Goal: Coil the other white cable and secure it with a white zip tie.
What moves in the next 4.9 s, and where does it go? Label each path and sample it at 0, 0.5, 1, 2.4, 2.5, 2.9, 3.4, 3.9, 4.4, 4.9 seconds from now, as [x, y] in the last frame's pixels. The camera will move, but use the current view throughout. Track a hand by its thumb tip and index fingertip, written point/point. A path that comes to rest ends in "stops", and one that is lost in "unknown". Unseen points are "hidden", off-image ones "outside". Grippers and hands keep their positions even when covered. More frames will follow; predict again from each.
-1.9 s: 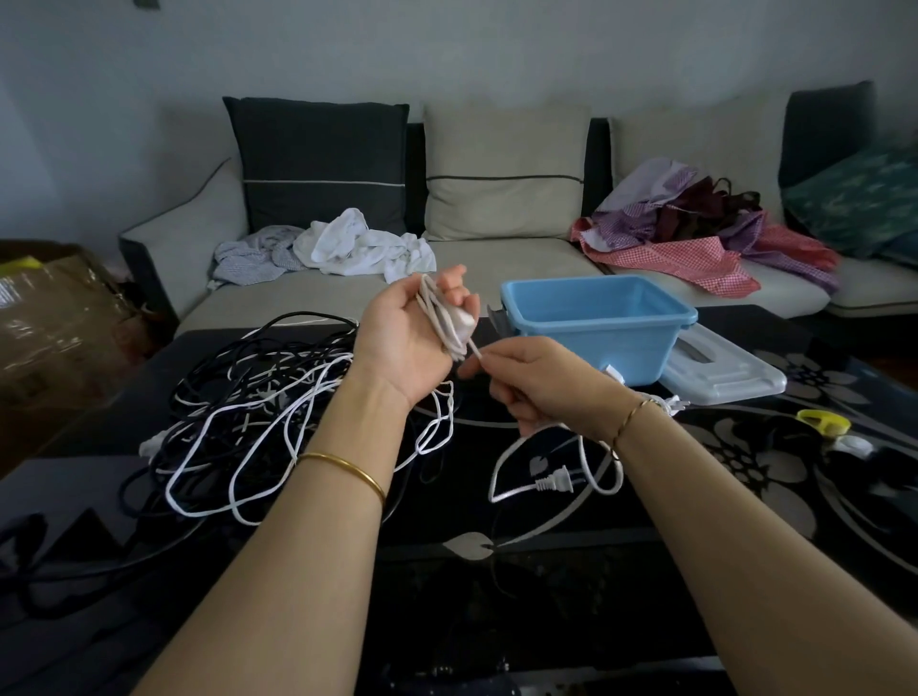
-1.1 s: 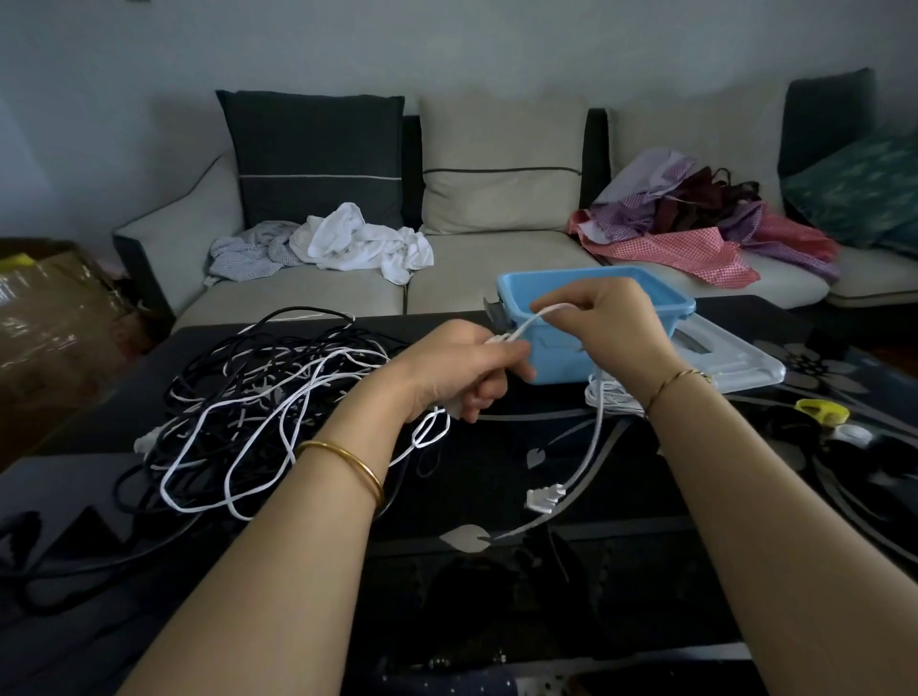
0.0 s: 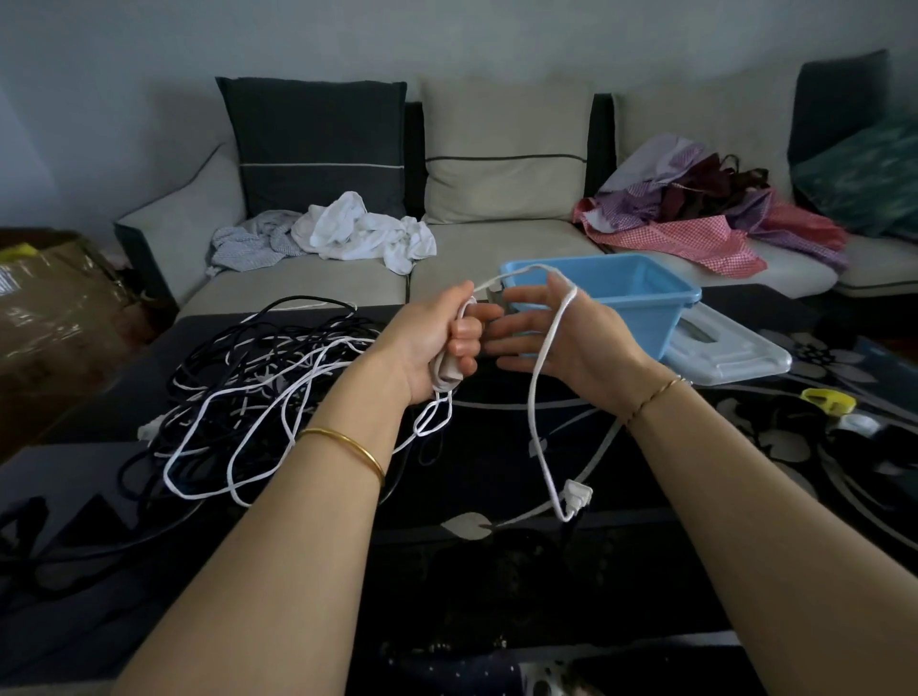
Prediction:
white extension cable: [453, 352] [471, 359] [473, 348] [475, 333] [467, 321] [448, 325] [474, 356] [478, 370] [486, 367] [510, 367]
left hand: [475, 284]/[500, 312] [475, 308]/[479, 364] [489, 287]/[494, 310] [486, 266]/[531, 303] [463, 256]/[511, 273] [418, 264]/[458, 277] [491, 313]/[505, 345] [477, 271]/[527, 341] [488, 277]/[519, 343] [516, 370]/[524, 328]
right hand: [538, 275]/[500, 298] [511, 305]/[502, 314] [511, 351]/[500, 359] [505, 303]/[507, 331] [491, 321]/[485, 350] [461, 383]/[474, 408] [481, 338]/[484, 327] [469, 319]/[473, 314] [487, 305]/[491, 322] [517, 310]/[509, 333]

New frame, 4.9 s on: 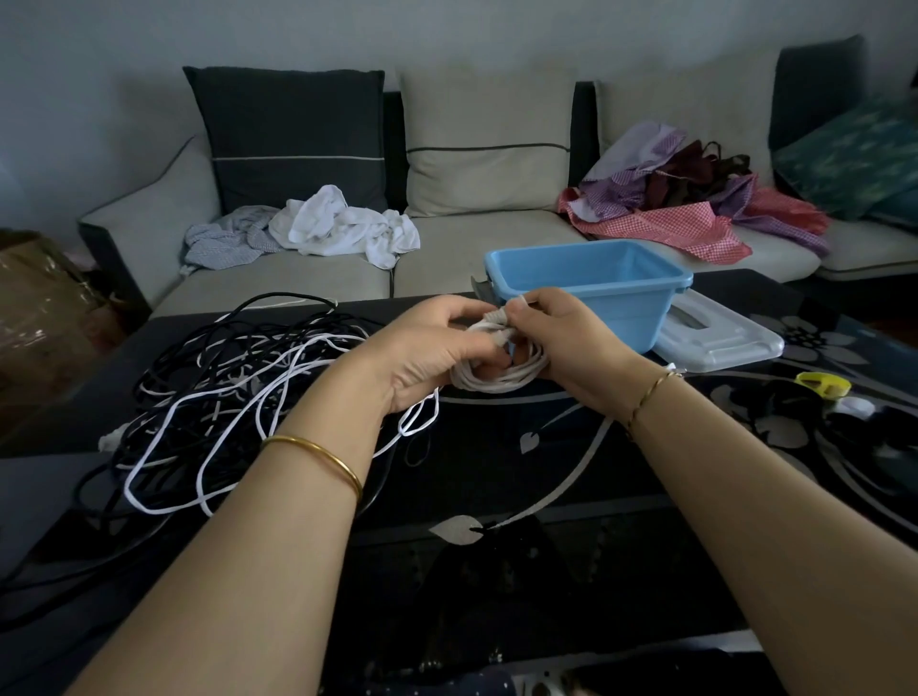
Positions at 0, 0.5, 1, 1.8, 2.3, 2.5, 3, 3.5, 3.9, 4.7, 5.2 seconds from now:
white extension cable: [498, 359] [501, 347] [507, 347] [612, 377] [671, 375] [678, 371] [684, 368] [693, 368] [613, 350] [503, 364] [540, 367]
white cable tie: [853, 406] [853, 406] [853, 406] [853, 406] [853, 406] hidden hidden hidden [658, 326] [596, 403] [651, 412]
left hand: [504, 362]/[512, 317] [520, 349]/[510, 303] [494, 297]/[502, 316] [616, 324]/[613, 341] [664, 332]/[662, 346] [667, 328]/[665, 344] [666, 326]/[664, 341] [676, 326]/[675, 341] [593, 308]/[596, 326] [479, 321]/[483, 335] [517, 324]/[521, 339]
right hand: [503, 298]/[496, 323] [504, 287]/[500, 318] [520, 301]/[511, 323] [623, 328]/[618, 337] [792, 404]/[809, 386] [799, 402]/[832, 377] [805, 410]/[837, 385] [821, 390]/[843, 365] [664, 333]/[659, 316] [604, 393]/[606, 388] [656, 412]/[659, 421]

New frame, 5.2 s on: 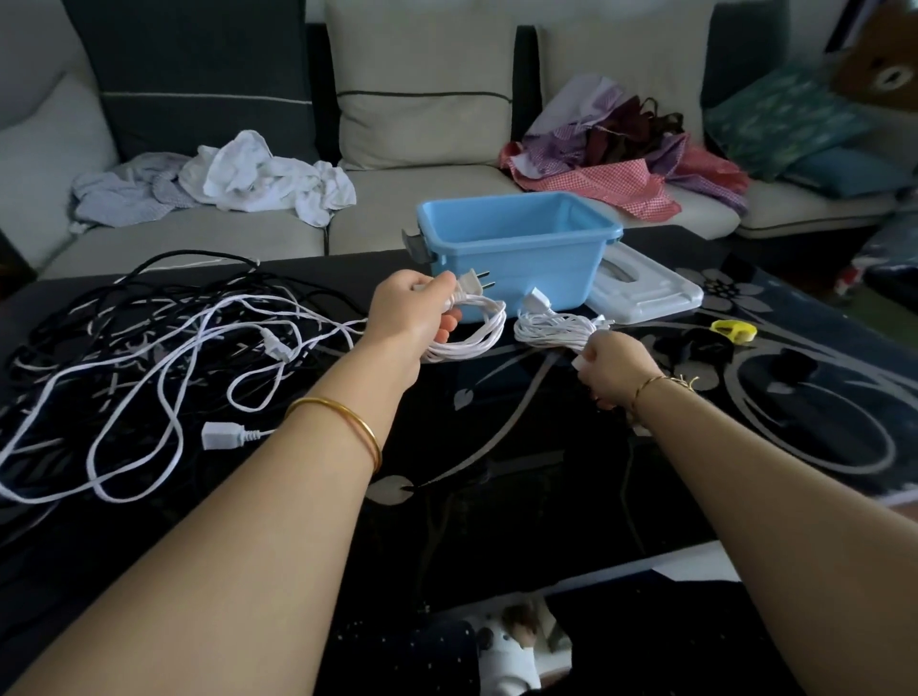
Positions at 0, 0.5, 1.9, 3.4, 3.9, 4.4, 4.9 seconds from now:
white extension cable: [469, 321] [512, 325] [463, 341] [484, 319] [498, 322] [498, 325] [489, 332]
white cable tie: [581, 363] [629, 303] [460, 298] [484, 273] [501, 271] [501, 275] [504, 296]
left hand: [444, 277]/[449, 292] [490, 279]/[494, 295] [457, 274]/[454, 313] [479, 258]/[477, 265] [496, 262]/[494, 270] [492, 288]/[486, 274] [485, 301]/[483, 281]
right hand: [586, 363]/[587, 372] [647, 296]/[644, 294] [473, 298]/[470, 307] [494, 258]/[492, 253] [507, 246]/[513, 245] [508, 261]/[508, 253] [496, 288]/[504, 274]

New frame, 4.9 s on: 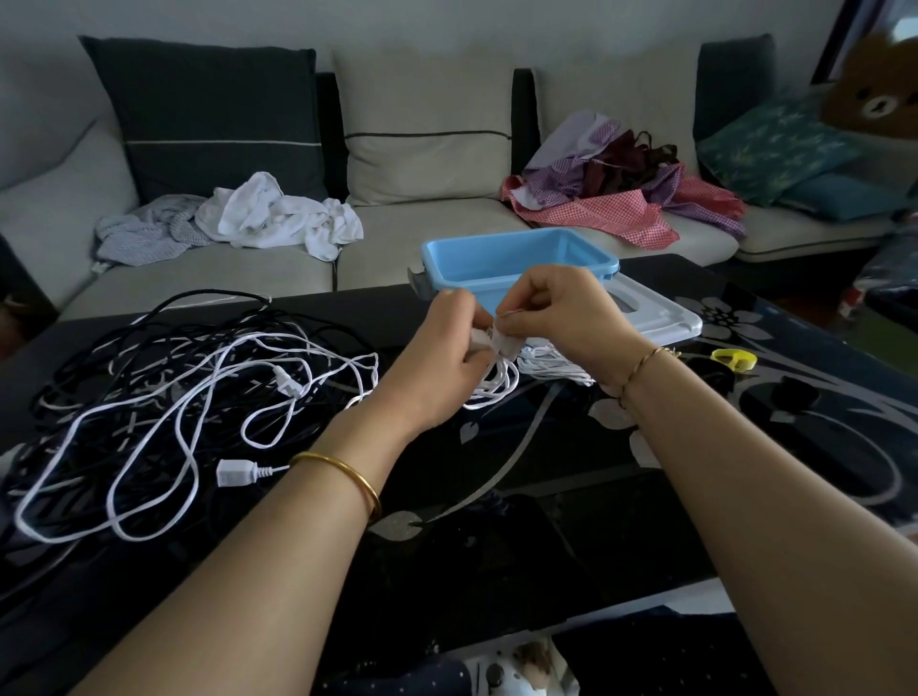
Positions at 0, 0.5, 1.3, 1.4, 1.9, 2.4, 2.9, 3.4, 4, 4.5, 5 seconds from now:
white extension cable: [492, 370] [509, 358] [533, 379] [544, 368] [592, 362] [573, 343] [530, 348] stops
white extension cable: [192, 405] [192, 405] [192, 405] [192, 405] [192, 405] [192, 405] [211, 409] [251, 399] [267, 404] [268, 379] [307, 387]
white cable tie: [505, 340] [512, 337] [526, 351] [530, 341] [565, 345] [574, 329] hidden hidden hidden hidden hidden
left hand: [488, 340]/[486, 321] [499, 331]/[506, 296] [514, 342]/[501, 306] [519, 333]/[493, 304] [538, 354]/[517, 331] [493, 362]/[489, 345] [324, 379]/[334, 364] [273, 449]/[286, 452] [384, 425]/[384, 413] [337, 362]/[340, 359] [422, 365]/[439, 368]
right hand: [498, 327]/[505, 315] [491, 312]/[496, 297] [529, 289]/[492, 338] [559, 293]/[514, 342] [578, 366]/[587, 367] [586, 330]/[595, 358] [417, 370]/[403, 350] [455, 340]/[443, 331] [411, 331]/[412, 373] [403, 330]/[389, 332] [399, 283]/[398, 272]

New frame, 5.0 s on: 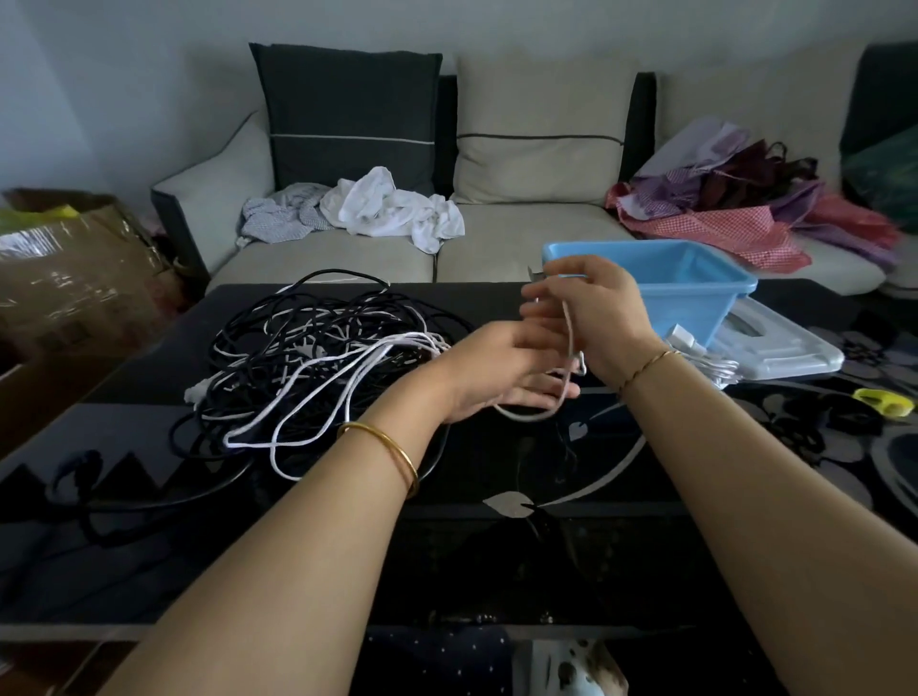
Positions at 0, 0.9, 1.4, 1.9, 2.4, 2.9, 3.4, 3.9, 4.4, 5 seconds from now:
white extension cable: [430, 366] [518, 354] [476, 321] [456, 314] [457, 333] [464, 337] [489, 283] [531, 328] [552, 305] [499, 301]
left hand: [564, 358]/[581, 363] [552, 263]/[590, 258] [469, 247]/[467, 219] [441, 249]/[431, 232] [466, 289]/[477, 264] [493, 275]/[536, 281] [494, 262]/[493, 226] [546, 301]/[550, 268] [571, 249]/[620, 266] [489, 249]/[481, 223]
right hand: [548, 280]/[547, 270] [569, 261]/[565, 276] [485, 394]/[492, 403] [488, 373]/[504, 382] [509, 259]/[502, 252] [506, 295]/[516, 285] [525, 370]/[498, 355] [576, 281]/[576, 285] [578, 283]/[567, 307] [541, 361]/[546, 374]

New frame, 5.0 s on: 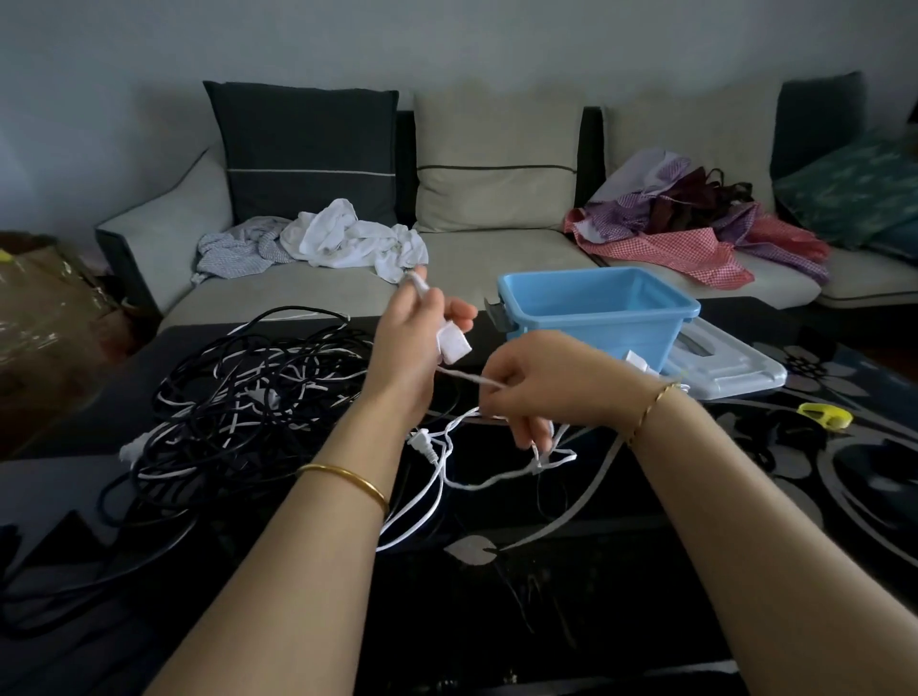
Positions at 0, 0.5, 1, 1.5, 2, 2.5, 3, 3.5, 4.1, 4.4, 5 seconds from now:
white extension cable: [448, 342] [494, 365] [454, 364] [457, 355] [422, 327] [481, 348] [483, 331] [425, 339] [498, 356] [466, 348] [430, 300]
left hand: [434, 290]/[428, 263] [533, 334]/[526, 363] [468, 313]/[494, 335] [462, 288]/[481, 313] [391, 282]/[408, 287] [492, 316]/[510, 314] [484, 275]/[540, 288] [404, 271]/[429, 270] [535, 345]/[523, 372] [467, 309]/[475, 336] [397, 260]/[420, 288]
right hand: [490, 403]/[496, 414] [533, 316]/[538, 312] [527, 392]/[533, 380] [581, 388]/[556, 375] [467, 419]/[465, 418] [539, 327]/[532, 323] [503, 349]/[490, 352] [460, 421]/[454, 434] [529, 323]/[533, 322] [537, 346]/[551, 373] [567, 444]/[575, 449]

